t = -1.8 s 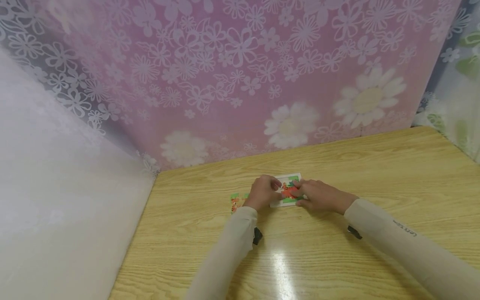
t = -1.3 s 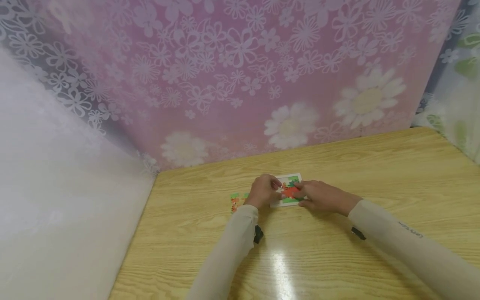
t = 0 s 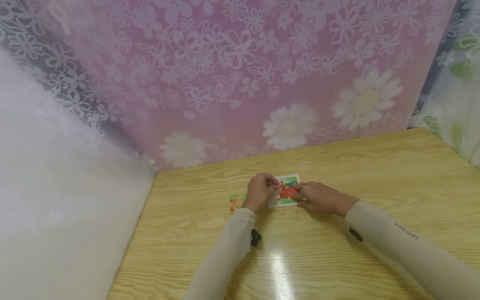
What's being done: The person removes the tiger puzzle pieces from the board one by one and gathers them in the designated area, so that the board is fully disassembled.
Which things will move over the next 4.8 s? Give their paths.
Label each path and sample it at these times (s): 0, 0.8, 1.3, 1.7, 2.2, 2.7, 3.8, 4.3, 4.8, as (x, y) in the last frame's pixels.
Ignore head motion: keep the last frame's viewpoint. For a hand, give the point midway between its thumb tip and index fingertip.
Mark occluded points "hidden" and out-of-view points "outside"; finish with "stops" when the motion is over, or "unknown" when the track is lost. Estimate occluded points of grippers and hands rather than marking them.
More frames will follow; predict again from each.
orange tiger puzzle center piece: (283, 189) (261, 191) (251, 197) (248, 206) (247, 210) (247, 210) hidden hidden hidden
left hand: (284, 185) (262, 186) (252, 194) (249, 201) (249, 205) (250, 206) (278, 198) (287, 199) (287, 199)

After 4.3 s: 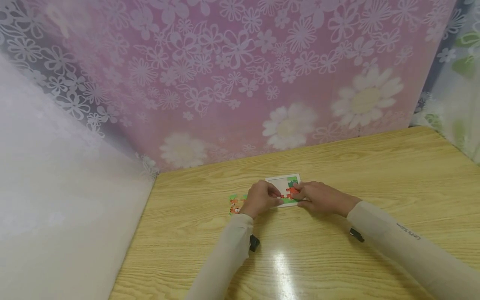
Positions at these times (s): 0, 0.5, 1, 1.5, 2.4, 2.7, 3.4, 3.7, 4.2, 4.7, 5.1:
orange and green puzzle edge piece: (287, 200) (287, 200) (287, 199) (287, 200) (264, 200) (255, 206) (249, 220) stops
left hand: (287, 199) (287, 199) (287, 199) (287, 197) (264, 199) (254, 205) (247, 218) (249, 219) (250, 220) (252, 212) (270, 195)

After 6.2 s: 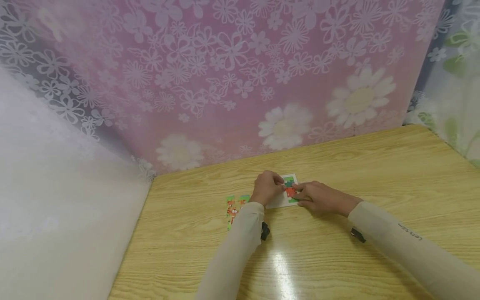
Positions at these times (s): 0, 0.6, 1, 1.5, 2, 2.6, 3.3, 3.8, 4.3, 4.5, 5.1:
green and teal puzzle corner piece: (289, 181) (289, 181) (289, 181) (288, 179) (279, 181) (260, 189) (255, 196) (258, 197) (259, 199) stops
left hand: (290, 184) (291, 186) (291, 185) (290, 183) (280, 184) (262, 191) (257, 198) (260, 199) (260, 200) (263, 196) (289, 189)

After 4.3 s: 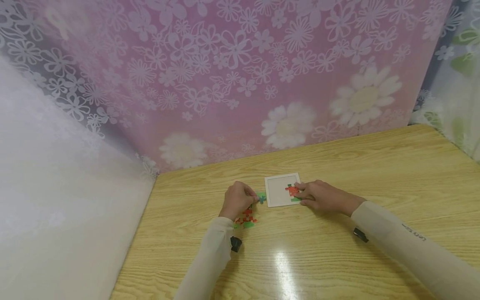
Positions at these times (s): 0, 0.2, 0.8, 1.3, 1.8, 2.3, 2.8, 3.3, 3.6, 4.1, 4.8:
mostly orange puzzle edge piece: (293, 190) (293, 190) (293, 190) (293, 190) (293, 190) (293, 189) (291, 187) (275, 192) (267, 197) (260, 209) (261, 210)
left hand: (263, 198) (266, 195) (292, 189) (294, 190) (293, 189) (293, 188) (290, 186) (274, 191) (267, 197) (261, 206) (261, 209)

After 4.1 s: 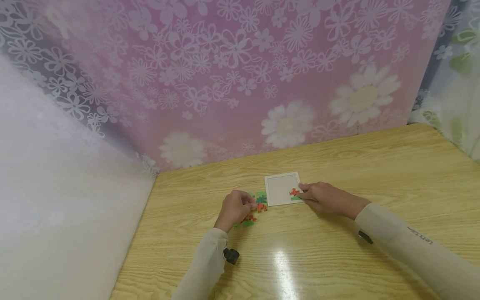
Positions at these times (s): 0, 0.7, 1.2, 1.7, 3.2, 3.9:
orange and green puzzle corner piece: (295, 194) (295, 194) (295, 194) (295, 195) (294, 193) (269, 209)
left hand: (261, 205) (261, 208) (269, 199) (295, 194) (296, 190) (270, 205)
right hand: (306, 199) (306, 199) (306, 199) (305, 199) (316, 203) (317, 203)

